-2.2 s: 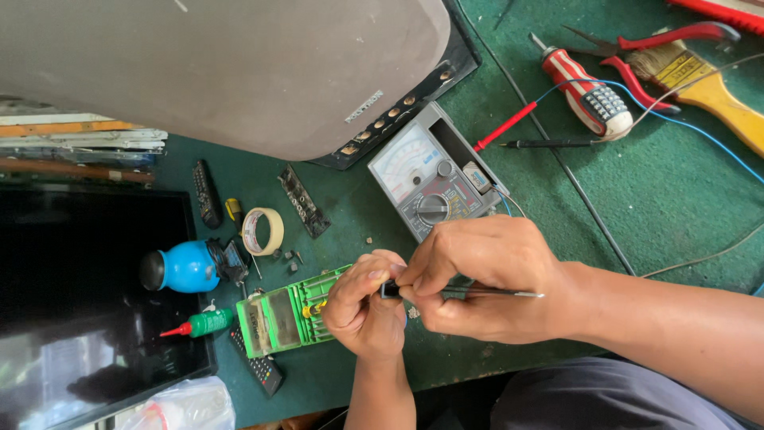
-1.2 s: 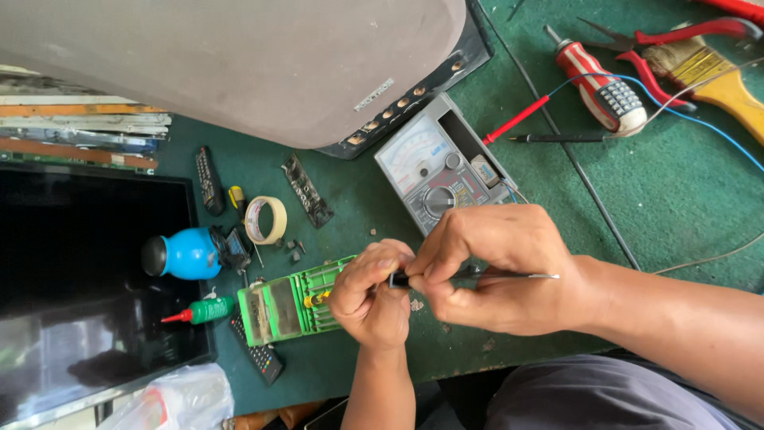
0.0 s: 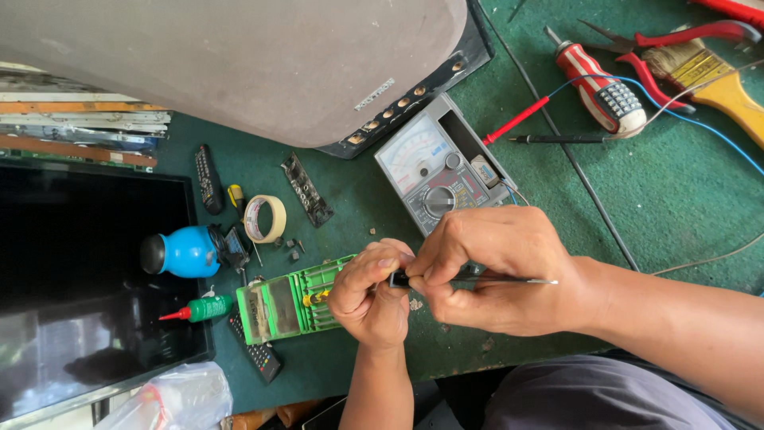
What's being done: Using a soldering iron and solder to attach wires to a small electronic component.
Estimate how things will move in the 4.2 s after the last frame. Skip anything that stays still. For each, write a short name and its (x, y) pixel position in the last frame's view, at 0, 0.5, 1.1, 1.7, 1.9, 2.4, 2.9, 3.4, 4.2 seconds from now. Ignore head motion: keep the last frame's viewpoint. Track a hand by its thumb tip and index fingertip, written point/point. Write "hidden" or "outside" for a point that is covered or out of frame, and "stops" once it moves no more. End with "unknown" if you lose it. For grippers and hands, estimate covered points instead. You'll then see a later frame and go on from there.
black tweezers: (487, 281) (490, 289) (488, 292) (497, 275) (494, 301) (494, 298) (487, 289) (487, 284) (499, 230)
right hand: (422, 286)/(443, 295) (422, 287)/(441, 300) (424, 291)/(441, 303) (420, 292)/(451, 286) (427, 305)/(441, 310) (427, 301)/(440, 307) (422, 302)/(440, 307) (420, 289)/(443, 302) (430, 260)/(473, 250)

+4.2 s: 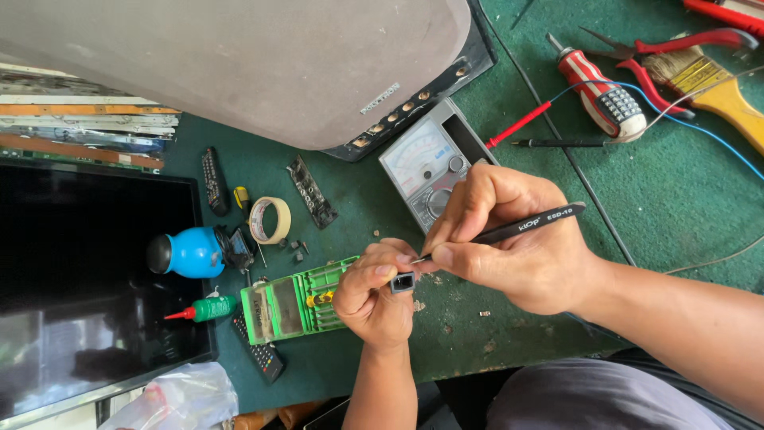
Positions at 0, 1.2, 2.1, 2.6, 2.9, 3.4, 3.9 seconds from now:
small black switch housing: (402, 282) (404, 279) (338, 248) (316, 262) (335, 256) (376, 252) (385, 241)
black tweezers: (501, 232) (496, 286) (554, 102) (548, 174) stops
yellow-handled paintbrush: (716, 90) (716, 90) (716, 90) (716, 90) (716, 90) outside outside
left hand: (402, 286)/(390, 281) (405, 290)/(395, 279) (343, 267)/(325, 250) (324, 272)/(307, 262) (340, 268)/(324, 252) (388, 270)/(374, 249) (392, 257)/(385, 233)
right hand: (435, 258)/(476, 249) (427, 288)/(450, 296) (529, 131)/(535, 130) unknown

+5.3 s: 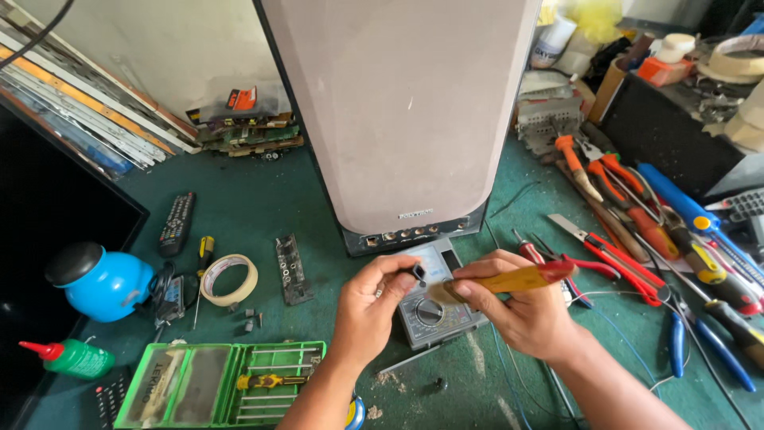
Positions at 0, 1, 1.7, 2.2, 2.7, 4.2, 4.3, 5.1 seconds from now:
small black switch housing: (418, 272) hidden (424, 286) (432, 349) (393, 290) outside outside outside
yellow-handled paintbrush: (501, 282) (513, 274) (511, 292) (583, 199) (552, 259) stops
left hand: (413, 285)/(419, 271) (429, 294)/(431, 281) (416, 294)/(426, 280) (422, 346)/(437, 339) (397, 304)/(400, 286) outside outside (497, 422)/(500, 415)
right hand: (463, 294)/(459, 280) (460, 282)/(458, 271) (482, 294)/(477, 296) (574, 224)/(578, 229) (548, 224)/(585, 245) (536, 412)/(529, 405) (535, 410)/(529, 405) outside

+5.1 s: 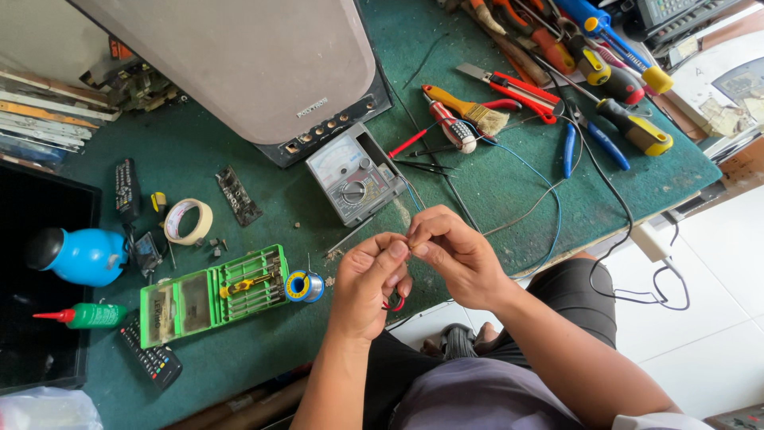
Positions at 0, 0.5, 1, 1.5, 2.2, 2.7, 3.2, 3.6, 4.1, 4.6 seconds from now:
small black switch housing: (368, 267) (371, 267) (370, 261) (390, 283) (415, 277) (420, 273) hidden hidden hidden (418, 286)
tiny metal contact piece: hidden hidden (421, 252) (434, 262) (429, 266) (428, 270) (429, 274) (429, 277) (430, 281) (438, 282)
left hand: (404, 254)/(410, 250) (402, 267)/(398, 266) (372, 278)/(388, 249) (384, 296)/(367, 280) (416, 293)/(400, 275) (417, 290)/(412, 279) (419, 280)/(420, 279) (418, 282)/(419, 281) (426, 290)/(424, 280) (423, 304)/(400, 270)
right hand: (417, 252)/(414, 251) (410, 269)/(409, 260) (431, 259)/(429, 259) (443, 271)/(443, 269) (437, 269)/(437, 279) (437, 272)/(436, 281) (435, 276)/(433, 287) (432, 278)/(433, 288) (439, 286)/(437, 290) (444, 293)/(447, 291)

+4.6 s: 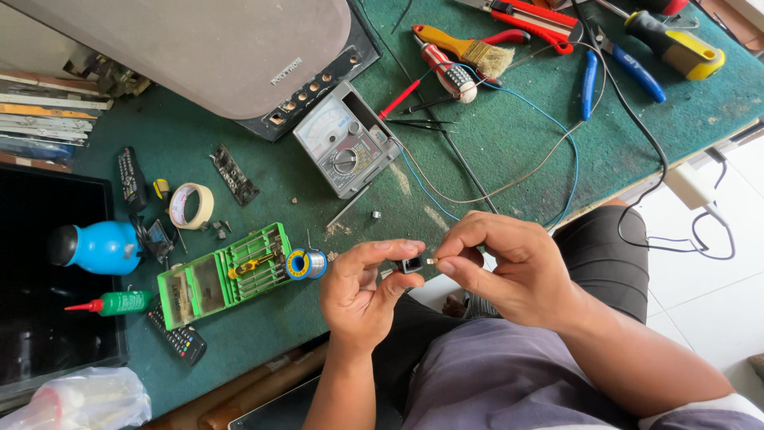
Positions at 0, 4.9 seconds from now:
black tweezers: (420, 123) (420, 204)
right hand: (438, 271)/(443, 268) (403, 226)/(394, 212)

